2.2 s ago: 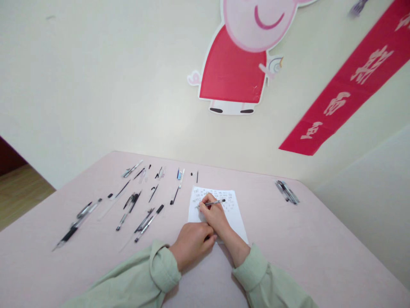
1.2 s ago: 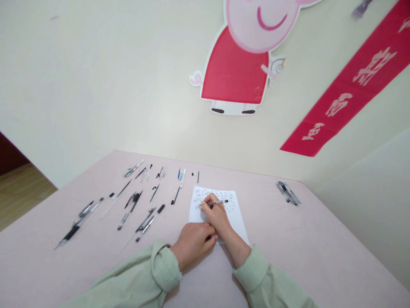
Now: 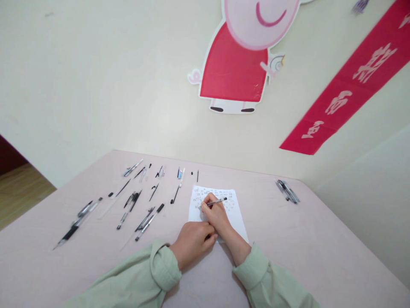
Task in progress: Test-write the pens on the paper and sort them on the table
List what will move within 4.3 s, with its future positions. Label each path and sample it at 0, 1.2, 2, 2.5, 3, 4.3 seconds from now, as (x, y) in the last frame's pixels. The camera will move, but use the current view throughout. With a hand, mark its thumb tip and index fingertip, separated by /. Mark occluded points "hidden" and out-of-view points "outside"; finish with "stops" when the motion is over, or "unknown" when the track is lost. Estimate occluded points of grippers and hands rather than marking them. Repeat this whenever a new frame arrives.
clear pen with black grip: (213, 202) (222, 194) (216, 199) (218, 196) (216, 196) (212, 198)
clear pen cap with black clip: hidden (197, 199) (196, 200) (194, 201) (197, 205) (195, 208)
left hand: (214, 235)/(212, 242) (196, 199)/(197, 198) (199, 198)/(193, 198) (198, 203)/(197, 201) (200, 207)/(204, 201) (205, 208)/(206, 212)
right hand: (205, 204)/(206, 207) (216, 191)/(210, 191) (210, 195)/(204, 194) (212, 194)/(209, 195) (212, 194)/(210, 199) (208, 196)/(206, 202)

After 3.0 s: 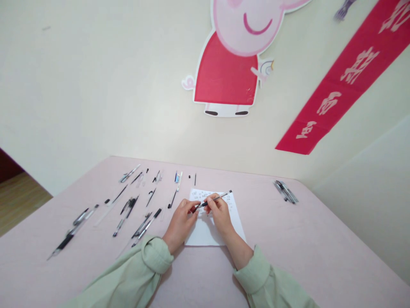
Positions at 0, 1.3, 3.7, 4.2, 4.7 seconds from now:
left hand: (197, 211)/(201, 204) (202, 212)/(203, 216) stops

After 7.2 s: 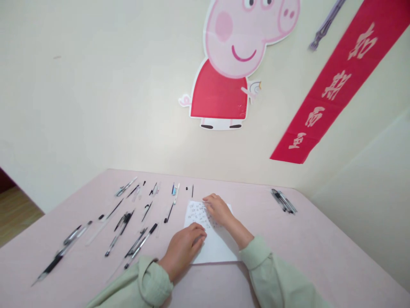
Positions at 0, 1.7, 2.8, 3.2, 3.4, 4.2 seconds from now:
white paper with scribbles: (211, 232) (202, 247) (211, 249) stops
thin black ink refill: (193, 191) (197, 189) (198, 206) (210, 205) (222, 198) (212, 209)
clear pen barrel: hidden hidden (191, 207) (193, 218) (197, 224) (185, 216)
left hand: (202, 238)/(207, 240) (197, 231)/(199, 235) (190, 215)/(194, 221) (196, 220)/(196, 228) (200, 225)/(199, 234) (188, 211)/(188, 219)
right hand: (209, 205)/(204, 203) (200, 192)/(201, 191) (196, 213)/(198, 218) (209, 210)/(204, 211) (219, 201)/(216, 201) (211, 211)/(210, 200)

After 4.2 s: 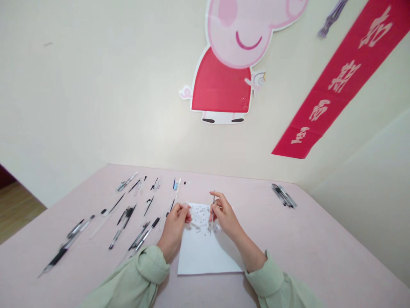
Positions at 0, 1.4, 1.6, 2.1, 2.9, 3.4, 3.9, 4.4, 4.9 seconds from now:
thin black ink refill: (213, 204) (195, 210) (194, 210) (191, 217) (190, 215) (188, 213) (190, 214) stops
clear pen barrel: (186, 210) (198, 210) (197, 209) (195, 218) (193, 217) (192, 214) (195, 215) stops
small black pen end plug: (184, 183) (184, 183) (184, 183) (184, 183) (182, 182) (207, 200) (211, 218) stops
left hand: (190, 206)/(189, 214) (195, 207)/(196, 209) (195, 209)/(197, 210) (202, 216)/(204, 218) (199, 215)/(201, 217) (196, 214)/(198, 214) (198, 215)/(199, 214) stops
right hand: (212, 205)/(211, 195) (213, 204)/(207, 198) (230, 190)/(219, 191) (210, 202)/(202, 203) (184, 182)/(182, 185) (207, 198)/(207, 197) (212, 221)/(212, 220) stops

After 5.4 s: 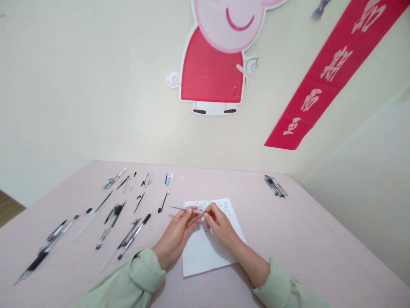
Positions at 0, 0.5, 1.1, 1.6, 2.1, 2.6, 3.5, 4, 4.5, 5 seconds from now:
small black pen end plug: (204, 212) (204, 214) (205, 215) (204, 214) (204, 215) (204, 215) (203, 215) (200, 222) (199, 222) (203, 221)
right hand: (205, 214)/(207, 219) (205, 214)/(207, 220) (207, 211)/(207, 223) (204, 215)/(207, 222) (207, 212)/(209, 223) (205, 215)/(208, 225) (205, 214)/(208, 227) (194, 185)/(188, 181) (194, 183)/(192, 183) (204, 216)/(199, 215)

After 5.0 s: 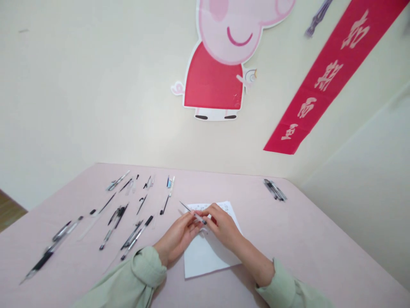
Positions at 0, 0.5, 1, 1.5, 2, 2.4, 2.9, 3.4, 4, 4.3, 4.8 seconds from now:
white paper with scribbles: (212, 239) (212, 239) (212, 238) (208, 219) stops
clear pen barrel: (194, 213) (220, 217) (224, 212) (216, 219) (223, 210) (221, 210) (221, 210) (221, 209) (222, 209) (221, 210) (226, 208)
small black pen end plug: (205, 222) (230, 226) (237, 214) (230, 218) (235, 205) (231, 207) (232, 205) (232, 205) (232, 205) (232, 205) (239, 204)
left hand: (197, 212)/(200, 213) (209, 225)/(207, 239) (186, 217)/(190, 214) (182, 209)/(186, 204) (199, 234)/(200, 231) (199, 233)/(200, 231) (199, 234)/(200, 231) (199, 233)/(200, 230) (199, 234)/(201, 231) (199, 233)/(201, 230) (197, 229)/(202, 223)
right hand: (206, 217)/(201, 217) (212, 211)/(205, 211) (213, 208)/(215, 211) (205, 215)/(203, 217) (212, 212)/(215, 214) (211, 213)/(213, 215) (211, 212)/(213, 215) (212, 212)/(214, 214) (213, 212)/(215, 215) (213, 212)/(215, 214) (214, 207)/(216, 211)

